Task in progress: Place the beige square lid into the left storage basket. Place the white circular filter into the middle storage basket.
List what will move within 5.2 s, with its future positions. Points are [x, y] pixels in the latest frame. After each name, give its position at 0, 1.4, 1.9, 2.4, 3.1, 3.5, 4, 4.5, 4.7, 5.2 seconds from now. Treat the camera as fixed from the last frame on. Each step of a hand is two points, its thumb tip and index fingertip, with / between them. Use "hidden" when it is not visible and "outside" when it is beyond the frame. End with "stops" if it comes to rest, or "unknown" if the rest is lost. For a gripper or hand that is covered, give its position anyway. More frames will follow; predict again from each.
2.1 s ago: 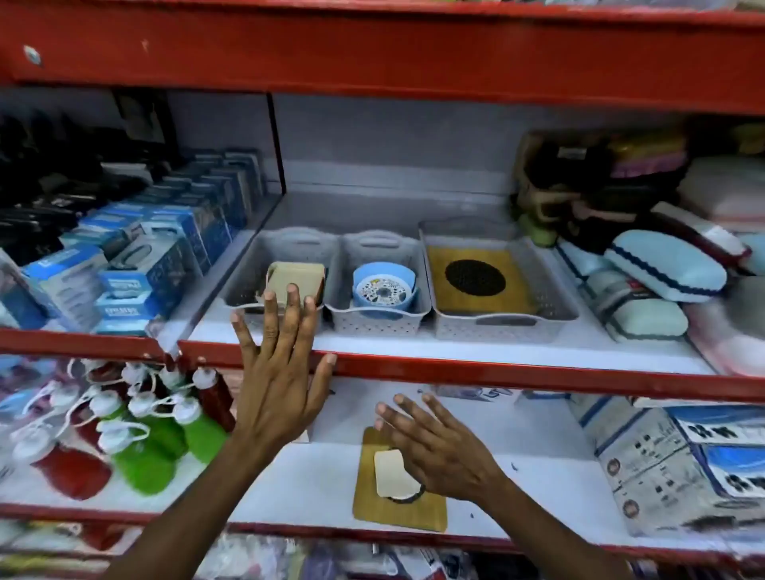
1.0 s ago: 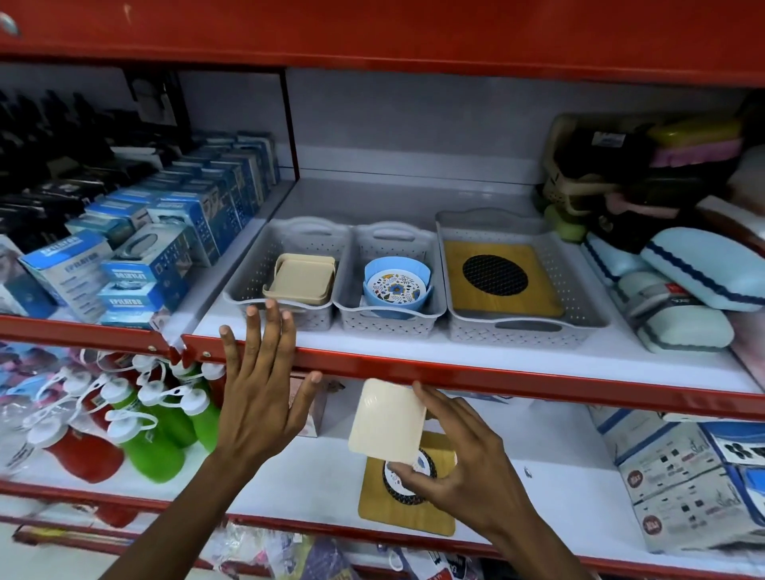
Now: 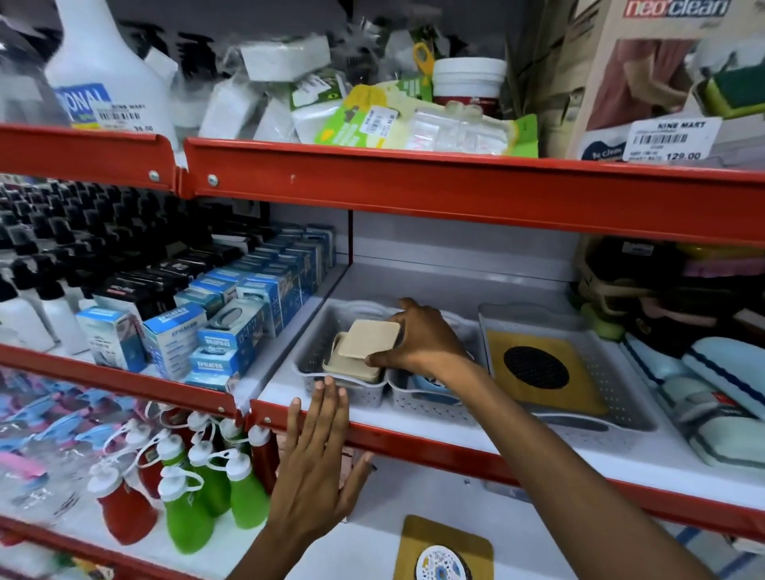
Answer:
beige square lid: [368, 340] [354, 354] stops
white patterned circular filter: [440, 567] [440, 567] [439, 571] [448, 543] [443, 533] [461, 456] [452, 384] [452, 350] [444, 361] [438, 365]
right hand: [364, 367]/[391, 319] outside/[445, 521] outside/[445, 535] outside/[457, 522] [431, 572]/[450, 502] [440, 501]/[486, 429] [428, 420]/[483, 359] [428, 371]/[482, 320] [429, 376]/[475, 322] [436, 371]/[462, 337]

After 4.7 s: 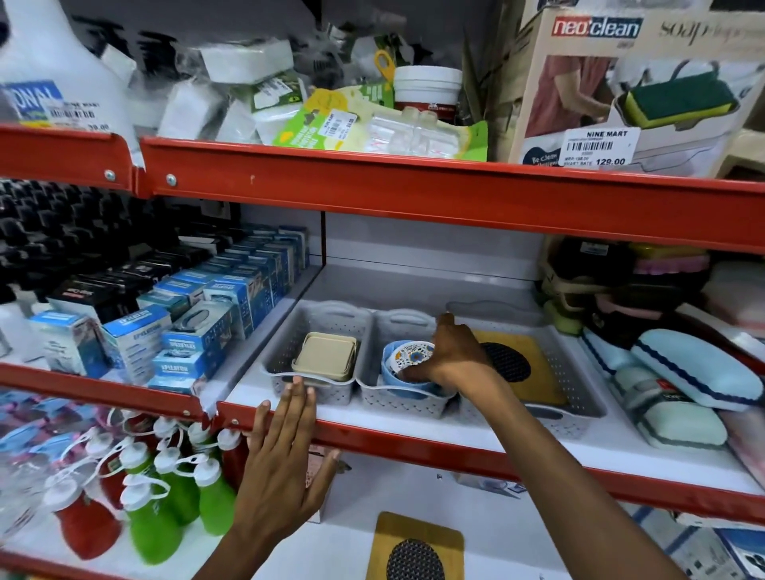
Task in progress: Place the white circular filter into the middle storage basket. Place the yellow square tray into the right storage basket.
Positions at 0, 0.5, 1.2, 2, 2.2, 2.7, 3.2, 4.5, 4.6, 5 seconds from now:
yellow square tray with black mesh center: [416, 558] [416, 558] [416, 558] [423, 558] [424, 531] [451, 397] [493, 368] [506, 358] stops
left hand: [335, 453]/[312, 392] [338, 449]/[312, 392] [397, 558]/[395, 494] [373, 558]/[378, 538] [363, 532]/[366, 514] [380, 396]/[381, 359] [431, 379]/[429, 353] [500, 385]/[499, 374] [495, 379]/[498, 372] [492, 367]/[501, 372]
right hand: [398, 373]/[442, 320] [403, 368]/[429, 335] [459, 544]/[455, 489] [475, 579]/[472, 555] [484, 546]/[487, 527] [531, 404]/[538, 381] [554, 390]/[562, 370] [540, 390]/[531, 379] [541, 391]/[533, 381] [535, 383]/[526, 380]

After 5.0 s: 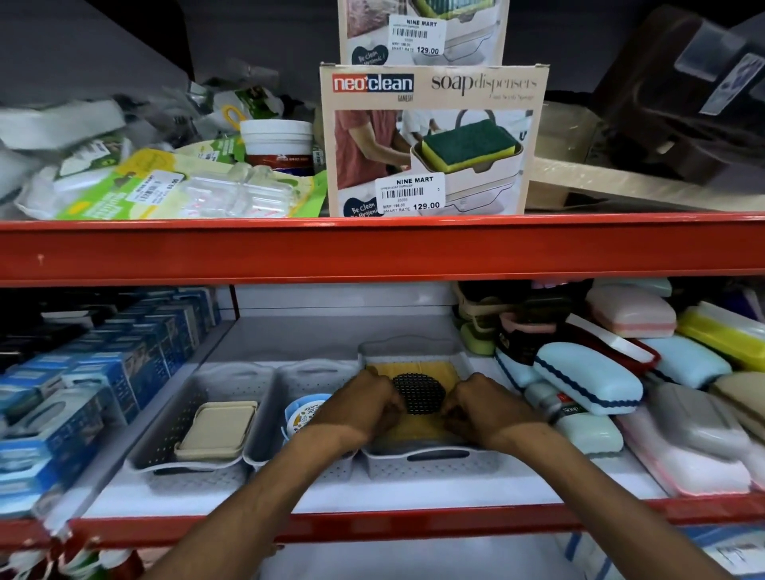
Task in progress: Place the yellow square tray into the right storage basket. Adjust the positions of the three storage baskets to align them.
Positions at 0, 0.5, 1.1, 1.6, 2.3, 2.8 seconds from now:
small gray perforated basket: [203, 422] [203, 422] [214, 420] [215, 421] [196, 442] [198, 442]
small gray perforated basket: [304, 413] [312, 420] [300, 404] [290, 413] [286, 444] [285, 451]
left hand: [397, 412]/[407, 416] [292, 422]/[298, 434] [161, 437]/[204, 432] [174, 464]/[191, 467] [168, 508]/[191, 505] [178, 510]/[194, 509]
right hand: [444, 421]/[436, 418] [339, 429]/[353, 442] [234, 451]/[243, 435] [246, 451]/[257, 444] [254, 508]/[257, 488] [378, 467]/[380, 470]

